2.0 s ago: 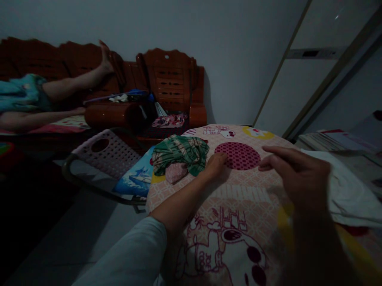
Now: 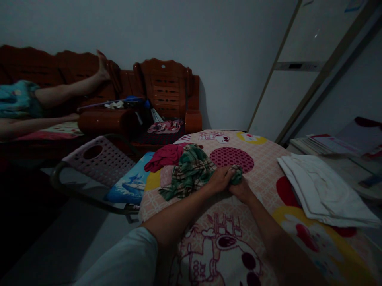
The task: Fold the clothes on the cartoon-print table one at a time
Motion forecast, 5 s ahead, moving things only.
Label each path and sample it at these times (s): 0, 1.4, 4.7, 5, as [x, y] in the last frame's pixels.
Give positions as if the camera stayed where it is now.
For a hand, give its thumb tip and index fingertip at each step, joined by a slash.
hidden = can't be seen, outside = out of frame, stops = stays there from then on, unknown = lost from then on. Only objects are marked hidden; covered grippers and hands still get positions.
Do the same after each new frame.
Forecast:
green plaid skirt: [192, 170] [239, 169] [243, 199] [240, 183]
left hand: [234, 170]/[236, 174] [215, 171]/[221, 170] [212, 167]/[211, 167] [209, 151]/[205, 142]
right hand: [226, 181]/[223, 172] [275, 169]/[275, 162] [277, 170]/[273, 167] [265, 156]/[269, 144]

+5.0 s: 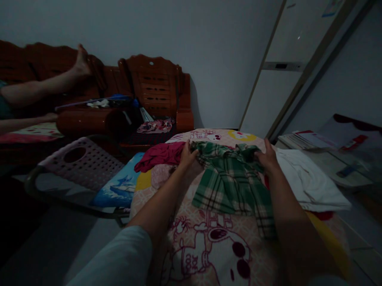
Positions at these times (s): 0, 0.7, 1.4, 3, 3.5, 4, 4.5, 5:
left hand: [200, 149]/[197, 140] [212, 177]/[209, 176] [213, 175]/[213, 175] [218, 181]/[218, 182] [218, 181]/[219, 182] [217, 181]/[218, 183] [211, 169]/[210, 169] [198, 169]/[195, 170]
right hand: [254, 152]/[257, 140] [259, 174]/[258, 176] [268, 166]/[267, 165] unknown

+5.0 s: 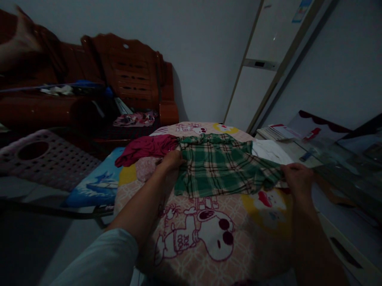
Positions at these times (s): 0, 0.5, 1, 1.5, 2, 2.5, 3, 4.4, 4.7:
left hand: [184, 162]/[181, 163] [183, 161]/[180, 165] [181, 158]/[182, 157] [196, 179]/[207, 178] [203, 162]/[199, 163] [195, 148]/[192, 147] [195, 148]/[191, 146] [194, 178]/[192, 172] [192, 183]/[195, 179]
right hand: [282, 167]/[283, 170] [195, 199]/[197, 199] [203, 177]/[203, 181] [210, 173]/[208, 177] [215, 170]/[213, 175] [220, 170]/[218, 172] [221, 171]/[218, 172] [222, 217]/[223, 221] [218, 225]/[216, 226]

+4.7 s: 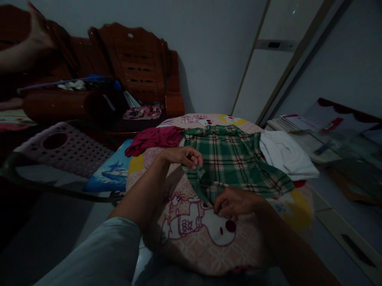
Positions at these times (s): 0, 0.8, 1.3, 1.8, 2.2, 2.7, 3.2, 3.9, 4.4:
green plaid skirt: [226, 160] [222, 165] [218, 165] [221, 168] [222, 167] [221, 167] [222, 167] [224, 169] [226, 171]
left hand: [196, 172]/[199, 170] [216, 202]/[217, 198] [239, 207]/[239, 209] [244, 225]/[250, 226] [229, 221]/[227, 218] [214, 215]/[214, 217] [211, 193]/[210, 194] [200, 203]/[205, 205] [201, 213]/[205, 218]
right hand: [221, 214]/[219, 214] [291, 194]/[287, 182] [286, 170]/[286, 170] [305, 189]/[299, 185] [263, 197]/[263, 203] [255, 196]/[251, 196] [259, 197]/[256, 199] [266, 210]/[261, 214] [263, 210]/[261, 217]

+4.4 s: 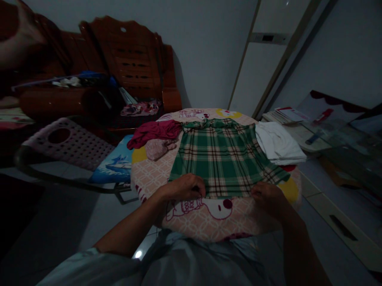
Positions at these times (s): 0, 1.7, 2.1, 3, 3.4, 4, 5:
left hand: [200, 195]/[204, 198] [192, 131]/[196, 130] [184, 125]/[185, 124] [178, 146]/[175, 149] [179, 152]/[178, 153] [177, 154]/[178, 148] [185, 131]/[187, 128]
right hand: [256, 191]/[254, 197] [200, 173]/[197, 171] [200, 173]/[197, 171] [202, 173]/[199, 171] [177, 191]/[172, 182] [163, 195]/[165, 197] [172, 189]/[167, 192]

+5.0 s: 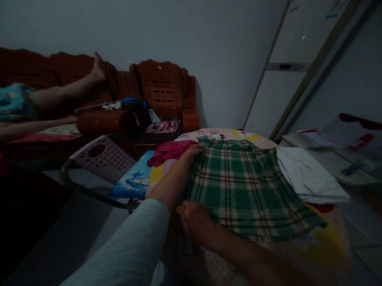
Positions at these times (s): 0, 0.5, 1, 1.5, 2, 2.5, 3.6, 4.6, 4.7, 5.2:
green plaid skirt: [242, 186] [247, 185] [253, 186] [254, 188] [254, 187] [254, 188] [244, 185] [234, 182] [234, 184] [236, 185]
left hand: [202, 151]/[204, 148] [210, 142]/[211, 140] [230, 150]/[232, 148] [233, 154]/[239, 151] [216, 151]/[215, 147] [220, 152]/[222, 151] [209, 147]/[212, 140] [215, 161]/[217, 157] [217, 160]/[218, 156] [225, 168]/[224, 161]
right hand: [185, 216]/[180, 219] [212, 215]/[200, 208] [245, 226]/[233, 207] [252, 221]/[246, 214] [217, 231]/[207, 218] [215, 237]/[209, 233] [193, 227]/[192, 231] [247, 202]/[243, 206] [273, 200]/[268, 202] [304, 214]/[303, 216]

